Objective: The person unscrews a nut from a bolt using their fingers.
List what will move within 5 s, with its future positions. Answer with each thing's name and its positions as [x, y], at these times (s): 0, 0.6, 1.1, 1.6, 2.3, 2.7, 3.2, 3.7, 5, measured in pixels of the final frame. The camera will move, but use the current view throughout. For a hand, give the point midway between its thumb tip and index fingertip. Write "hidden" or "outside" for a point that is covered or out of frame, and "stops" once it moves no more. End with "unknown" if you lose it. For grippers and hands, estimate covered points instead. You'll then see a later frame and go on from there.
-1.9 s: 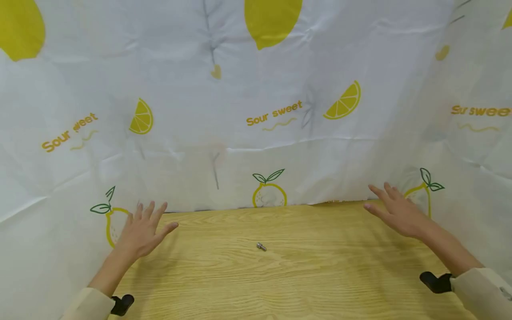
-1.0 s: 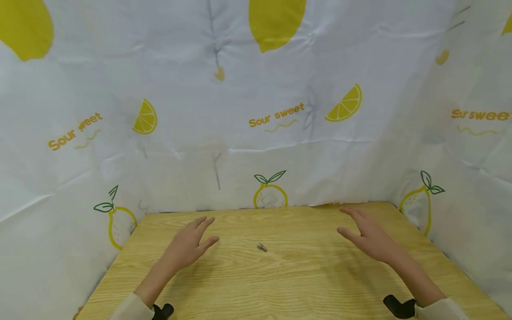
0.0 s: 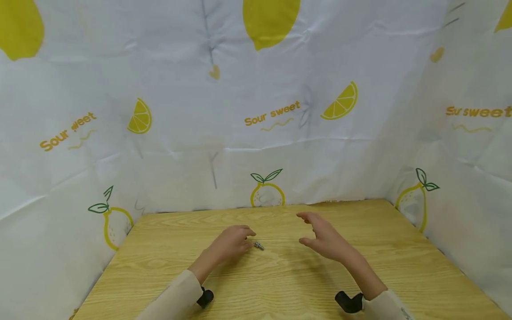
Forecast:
small silver bolt: [259, 246] [261, 246] [259, 246] [266, 238] [269, 229] [268, 230] [269, 231] [272, 226] [270, 225]
small silver nut: [258, 245] [258, 245] [257, 245] [263, 238] [267, 230] [269, 230] [270, 231] [269, 228] [270, 225]
left hand: [259, 242] [264, 248] [263, 249] [270, 242] [274, 233] stops
right hand: [305, 227] [299, 230] [297, 231] [292, 228] [278, 227] [276, 232] [276, 232] [276, 230] [275, 227]

